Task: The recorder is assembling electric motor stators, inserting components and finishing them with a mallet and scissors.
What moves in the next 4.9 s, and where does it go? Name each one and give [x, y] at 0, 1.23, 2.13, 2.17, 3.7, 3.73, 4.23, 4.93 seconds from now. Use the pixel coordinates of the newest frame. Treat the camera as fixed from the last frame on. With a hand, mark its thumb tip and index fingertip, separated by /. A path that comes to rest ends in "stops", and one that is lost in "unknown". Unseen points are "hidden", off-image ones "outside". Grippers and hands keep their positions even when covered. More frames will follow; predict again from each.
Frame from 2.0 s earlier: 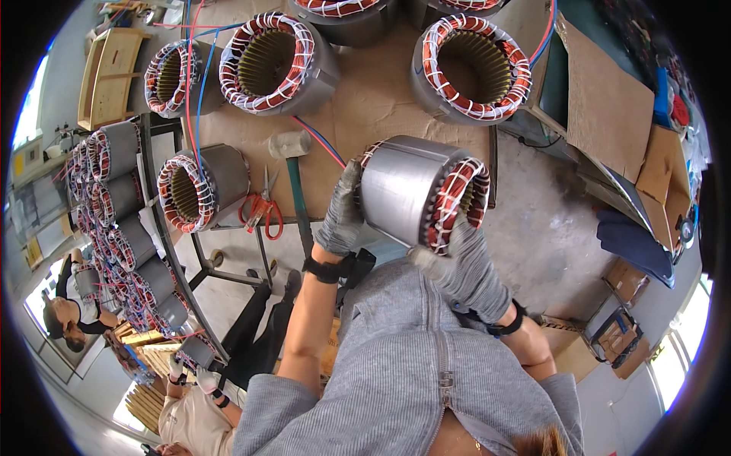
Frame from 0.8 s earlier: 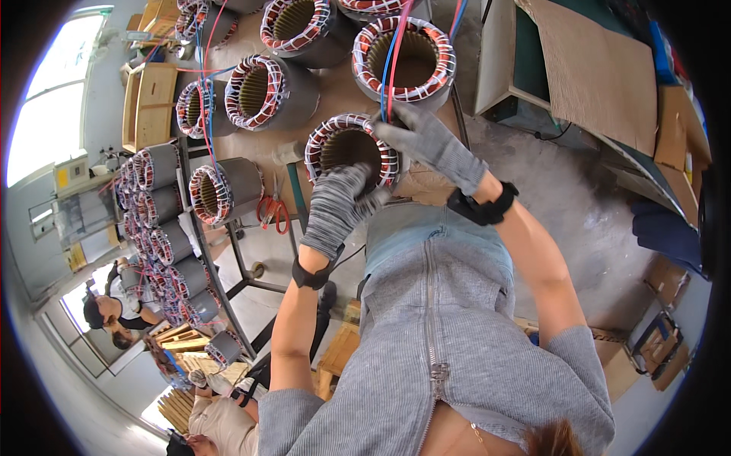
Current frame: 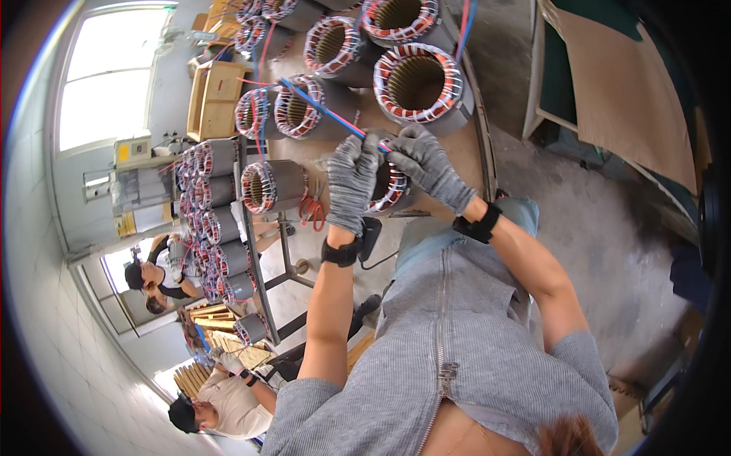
steel stator with copper windings and lead wires: [386, 182] [386, 182] [386, 182] [386, 182] [386, 182] [386, 182] [386, 182] [394, 168]
left hand: [374, 138]/[378, 142] [344, 142]/[347, 131] [371, 160]/[371, 147] [371, 160]/[371, 147] [386, 155]/[382, 146] [383, 156]/[379, 148] [304, 176]/[305, 165] [333, 156]/[335, 143]
right hand: [393, 158]/[390, 148] [400, 145]/[396, 140] [394, 149]/[388, 143] [393, 148]/[387, 141] [392, 165]/[388, 158] [389, 164]/[386, 157] [351, 180]/[336, 174] [434, 160]/[428, 134]

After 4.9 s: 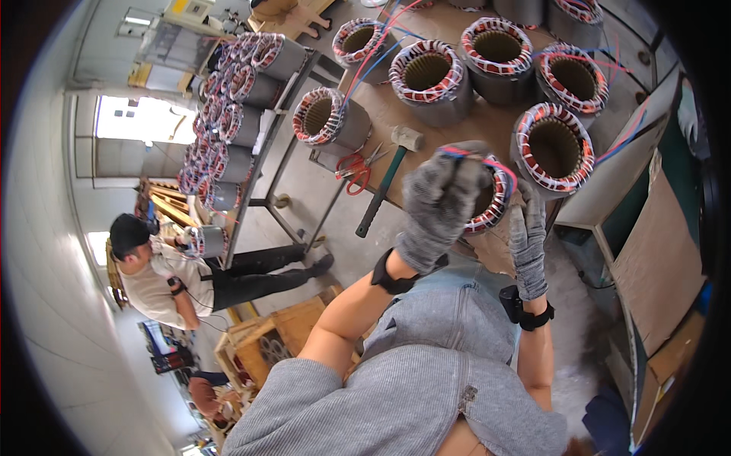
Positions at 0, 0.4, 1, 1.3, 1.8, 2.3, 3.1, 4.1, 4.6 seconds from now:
steel stator with copper windings and lead wires: [484, 196] [457, 183] [471, 191] stops
mallet with green handle: [392, 169] [392, 169] [392, 169] [391, 166] [398, 172] [412, 169] [415, 164] [401, 164] [403, 157]
red-handled scissors: [360, 169] [360, 169] [360, 169] [360, 169] [360, 169] [355, 162] [373, 170] [382, 156] [385, 145]
left hand: [475, 163]/[477, 149] [437, 171]/[442, 155] [430, 190]/[441, 188] [394, 207]/[390, 191] [379, 222]/[374, 198] [389, 199]/[367, 164] [371, 194]/[369, 178] [382, 189]/[377, 170] [358, 189]/[361, 190]
right hand: [514, 210]/[522, 186] [532, 215]/[529, 200] [515, 233]/[521, 212] [515, 236]/[515, 215] [516, 248]/[516, 231] [419, 270]/[414, 251] [396, 176]/[401, 182] [404, 199]/[410, 172] [399, 232]/[408, 208]

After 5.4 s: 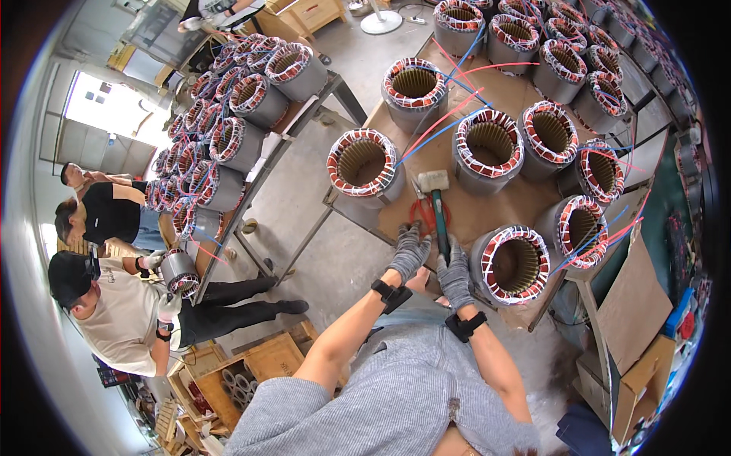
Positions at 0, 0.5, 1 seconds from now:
left hand: [426, 238]/[416, 222] [447, 253]/[454, 242] outside
right hand: [438, 261]/[450, 238] [531, 333]/[521, 325] [661, 387]/[671, 366]

